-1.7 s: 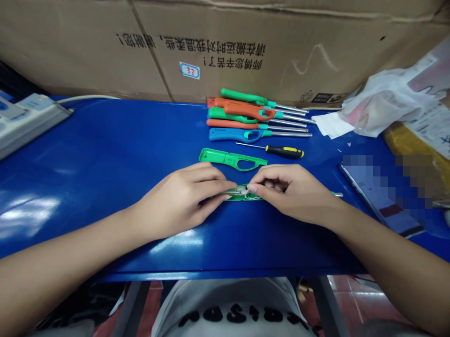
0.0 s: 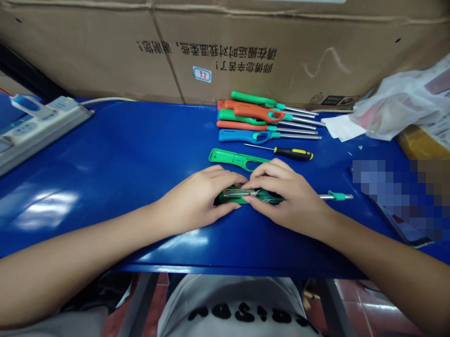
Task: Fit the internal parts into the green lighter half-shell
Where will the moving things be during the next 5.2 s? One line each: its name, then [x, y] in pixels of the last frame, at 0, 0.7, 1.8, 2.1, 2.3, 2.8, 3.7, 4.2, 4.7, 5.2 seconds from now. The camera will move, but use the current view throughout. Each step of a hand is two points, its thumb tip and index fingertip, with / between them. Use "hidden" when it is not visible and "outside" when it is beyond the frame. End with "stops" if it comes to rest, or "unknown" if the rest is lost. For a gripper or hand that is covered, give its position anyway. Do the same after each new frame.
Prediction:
left hand: [237, 202]/[247, 187] [243, 209]/[250, 187] [245, 200]/[249, 196] [242, 199]/[243, 201] [241, 198]/[245, 196] [242, 198]/[246, 195] [245, 201]/[250, 195] [244, 197]/[249, 196] [234, 192]/[243, 188] [241, 195]/[245, 191]
right hand: [247, 195]/[242, 193] [246, 205]/[239, 196] [263, 190]/[256, 191] [263, 191]/[255, 191] [264, 191]/[256, 191] [260, 193]/[258, 191] [253, 202]/[258, 191] [255, 192]/[260, 188] [263, 184]/[267, 186] [264, 183]/[267, 187]

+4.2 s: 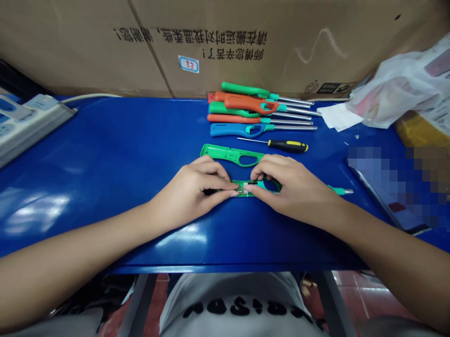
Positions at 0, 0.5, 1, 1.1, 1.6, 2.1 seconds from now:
left hand: [237, 193]/[242, 192] [227, 189]/[236, 185] [234, 191]/[238, 187] [233, 192]/[238, 188] [231, 186]/[234, 184] [233, 188]/[234, 183]
right hand: [249, 187]/[254, 184] [257, 179]/[261, 181] [258, 178]/[261, 182] [258, 178]/[261, 182] [249, 186]/[252, 181] [248, 184]/[253, 182]

